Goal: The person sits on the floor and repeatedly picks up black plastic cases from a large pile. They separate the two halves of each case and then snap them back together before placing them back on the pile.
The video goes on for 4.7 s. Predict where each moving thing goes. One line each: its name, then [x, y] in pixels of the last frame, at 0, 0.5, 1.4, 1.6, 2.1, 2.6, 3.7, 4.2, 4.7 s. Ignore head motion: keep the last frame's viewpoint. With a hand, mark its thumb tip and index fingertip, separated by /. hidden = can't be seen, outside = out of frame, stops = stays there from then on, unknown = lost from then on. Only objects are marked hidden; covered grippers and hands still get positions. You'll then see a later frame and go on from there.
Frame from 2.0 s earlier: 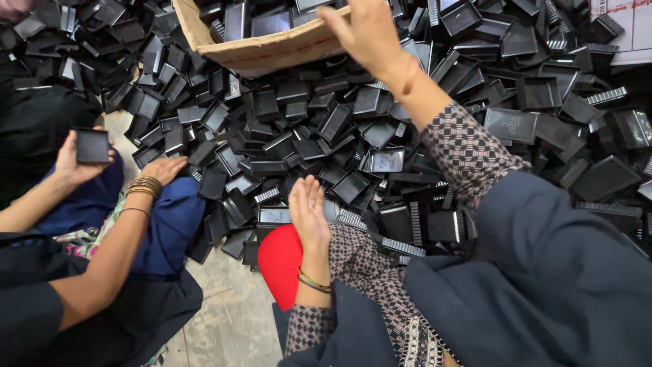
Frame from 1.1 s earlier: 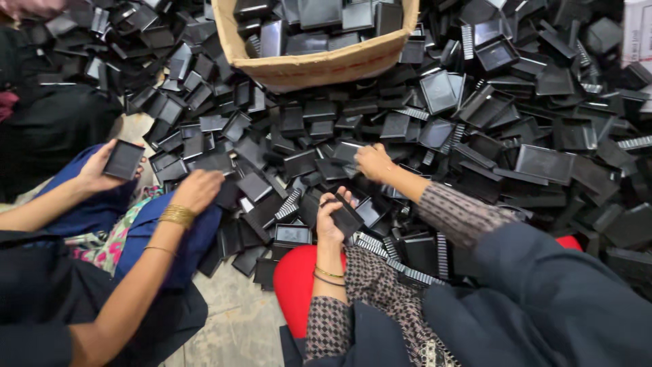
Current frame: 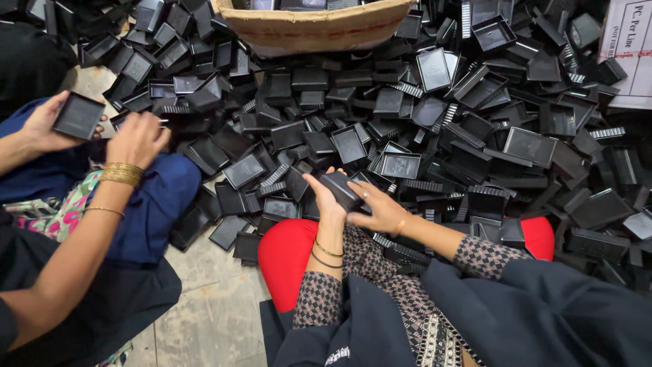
black plastic case half: [348, 145] [348, 145] [348, 145] [348, 144] [325, 187] [320, 188] [356, 191] [366, 188] hidden
black ribbed case half: hidden hidden hidden hidden [383, 162] [375, 161] [362, 188] [367, 186] hidden
left hand: [306, 172]/[334, 164] [323, 166]/[332, 179] [285, 170]/[311, 159] [294, 164]/[320, 159] [316, 171]/[303, 156] [299, 163]/[301, 161] [324, 171]/[344, 162] [369, 179]/[359, 153] [293, 180]/[290, 168]
right hand: [352, 218]/[351, 184] [358, 207]/[358, 186] [380, 33]/[401, 29] [356, 160]/[349, 140] [380, 184]/[379, 159] [364, 169]/[371, 151] [372, 208]/[372, 179] [378, 199]/[368, 184] unknown

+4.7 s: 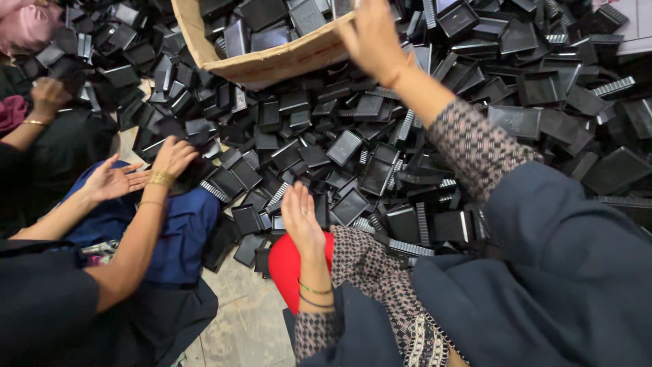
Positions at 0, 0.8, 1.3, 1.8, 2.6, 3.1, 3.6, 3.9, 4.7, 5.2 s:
black plastic case half: hidden [324, 203] [314, 202] [318, 205] [335, 201] [338, 195] hidden hidden hidden hidden
black plastic case half: hidden hidden hidden hidden hidden hidden [307, 191] [307, 193] [312, 209] [351, 206]
left hand: [293, 196]/[290, 185] [306, 189]/[311, 171] [279, 191]/[297, 177] [280, 188]/[303, 178] [298, 186]/[320, 169] [332, 182]/[326, 166] [284, 194]/[292, 186] [291, 191]/[302, 187] [284, 192]/[291, 191] [334, 175]/[347, 178]

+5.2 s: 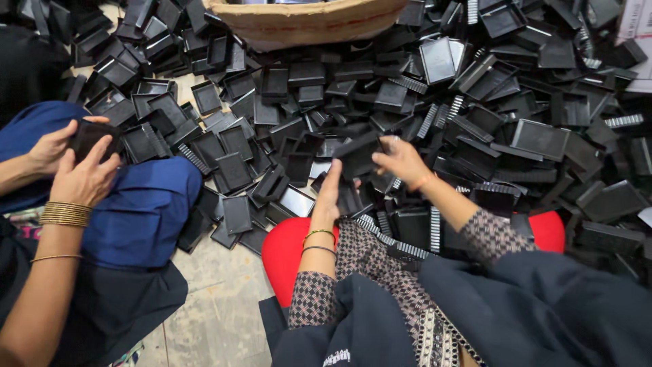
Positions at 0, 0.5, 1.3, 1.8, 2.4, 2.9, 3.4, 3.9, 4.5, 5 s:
black plastic case half: [346, 196] [358, 189] [358, 186] [360, 184] hidden hidden hidden hidden hidden hidden
black plastic case half: [360, 155] [365, 182] [371, 191] [369, 178] hidden hidden hidden hidden hidden hidden
black ribbed plastic case: hidden hidden hidden hidden [373, 174] [362, 166] [359, 181] [372, 187] [354, 197] hidden
left hand: [337, 161]/[347, 166] [343, 172]/[357, 171] [366, 181]/[350, 159] [343, 182]/[342, 167] [303, 151]/[312, 146] [338, 156]/[367, 158] [329, 167]/[348, 153] [337, 171]/[360, 161] [304, 196]/[324, 174] [306, 181]/[318, 180]
right hand: [374, 154]/[374, 137] [391, 198]/[384, 180] [382, 213]/[379, 187] [385, 195]/[380, 170] [367, 13]/outside [387, 178]/[382, 156] [380, 185]/[379, 163] [382, 213]/[380, 189] [400, 195]/[385, 172] [372, 124]/[359, 107]

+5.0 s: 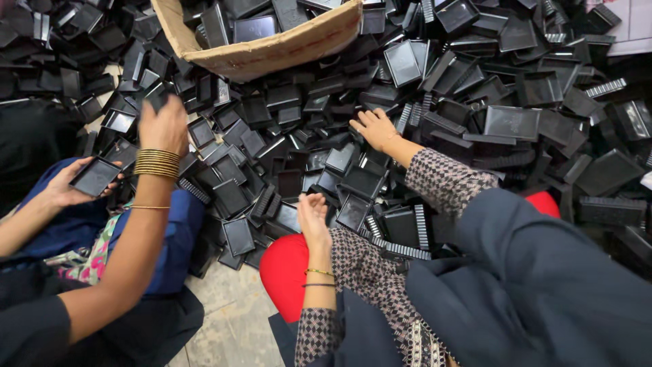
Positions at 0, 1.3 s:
left hand: [299, 196]/[312, 193] [328, 179]/[344, 184]
right hand: [355, 132]/[339, 118] [351, 159]/[356, 155]

